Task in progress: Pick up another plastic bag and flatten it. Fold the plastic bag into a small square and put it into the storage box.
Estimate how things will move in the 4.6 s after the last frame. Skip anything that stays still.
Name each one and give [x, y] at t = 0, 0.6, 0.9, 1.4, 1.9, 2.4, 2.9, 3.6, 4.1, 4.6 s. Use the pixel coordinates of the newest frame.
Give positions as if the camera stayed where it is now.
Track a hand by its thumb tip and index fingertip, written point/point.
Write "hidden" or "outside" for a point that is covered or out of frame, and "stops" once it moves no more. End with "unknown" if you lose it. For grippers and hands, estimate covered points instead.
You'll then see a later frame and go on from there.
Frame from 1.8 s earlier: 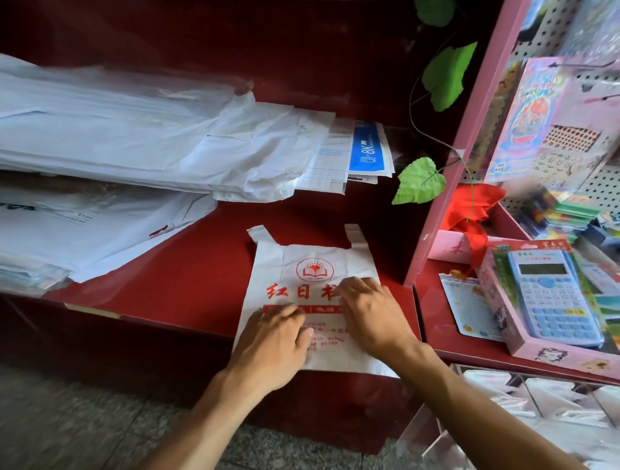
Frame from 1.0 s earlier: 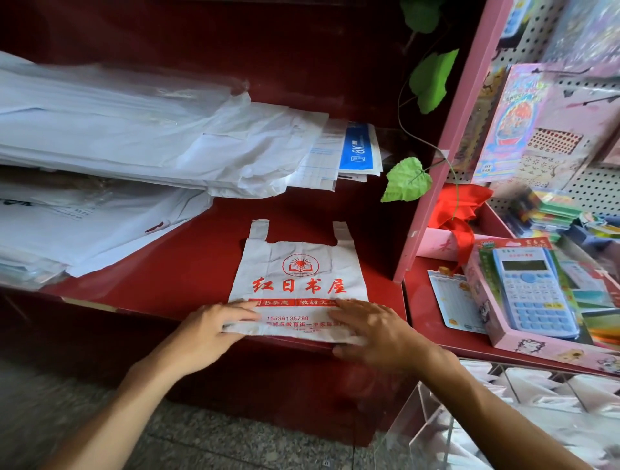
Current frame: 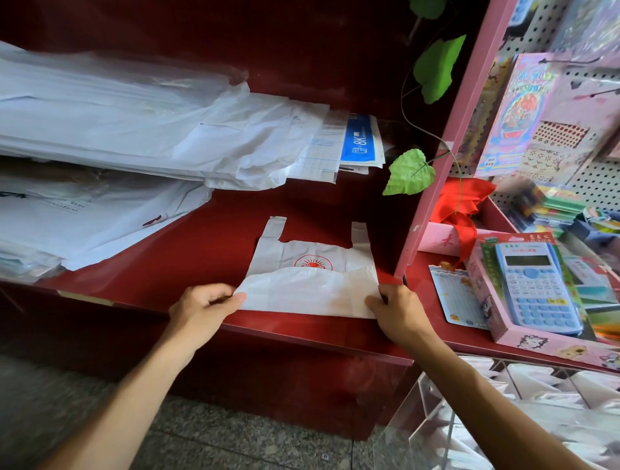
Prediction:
white plastic bag with red print: [310, 281] [312, 284] [311, 284] [311, 284] [310, 280] [311, 285] [305, 305] [305, 303] [307, 291] [307, 294]
left hand: [246, 293]/[240, 299] [244, 286]/[240, 301] [242, 291]/[237, 306] [244, 290]/[234, 295] [305, 300]/[313, 263] [283, 301]/[265, 267] [236, 335]/[257, 295] [232, 316]/[246, 309] [242, 300]/[232, 276] [243, 304]/[244, 308]
right hand: [372, 299]/[387, 311] [372, 291]/[383, 306] [372, 293]/[382, 306] [373, 292]/[386, 303] [312, 296]/[306, 271] [339, 298]/[355, 272] [342, 364]/[352, 293] [369, 314]/[364, 312] [367, 299]/[371, 278] [376, 300]/[379, 283]

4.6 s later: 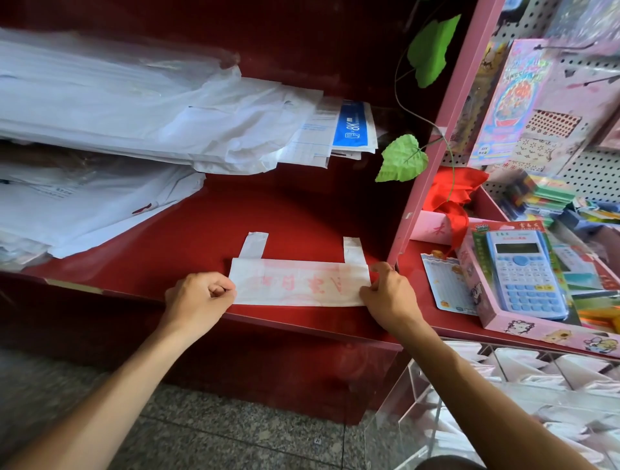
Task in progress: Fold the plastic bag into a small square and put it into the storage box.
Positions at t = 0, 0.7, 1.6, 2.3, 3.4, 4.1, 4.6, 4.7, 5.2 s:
white plastic bag with red print: [299, 282] [301, 281] [290, 316] [297, 287] [305, 274] [325, 288] [319, 287] [318, 286] [319, 296]
left hand: [236, 292]/[236, 295] [292, 297]/[292, 262] [207, 323]/[238, 300] [244, 316]/[232, 294] [287, 301]/[283, 323] [304, 314]/[307, 307] [309, 338]/[308, 308] [302, 324]/[304, 314] [313, 335]/[308, 309]
right hand: [368, 288]/[371, 271] [304, 284]/[325, 257] [350, 335]/[345, 298] [345, 300]/[363, 286] [303, 339]/[296, 304] [342, 302]/[364, 318] [330, 335]/[328, 306] [332, 319]/[332, 309] [331, 338]/[327, 304]

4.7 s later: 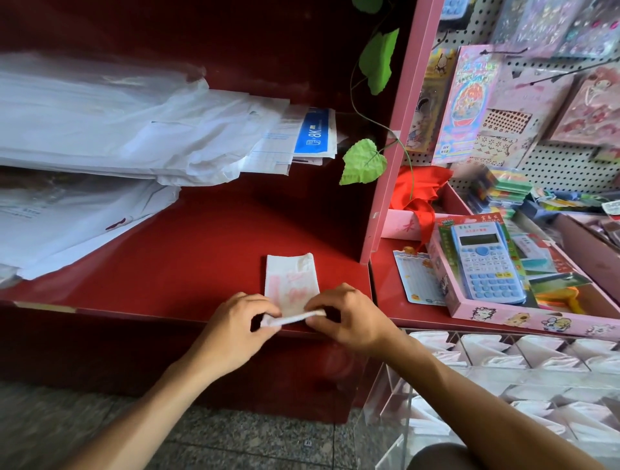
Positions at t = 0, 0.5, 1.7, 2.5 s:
white plastic bag with red print: [292, 289] [293, 298] [437, 324] outside
left hand: [278, 327]/[279, 317] [288, 337]/[283, 312] [445, 355]/[435, 354] outside
right hand: [305, 319]/[307, 310] [306, 338]/[302, 306] [461, 326]/[466, 335] outside

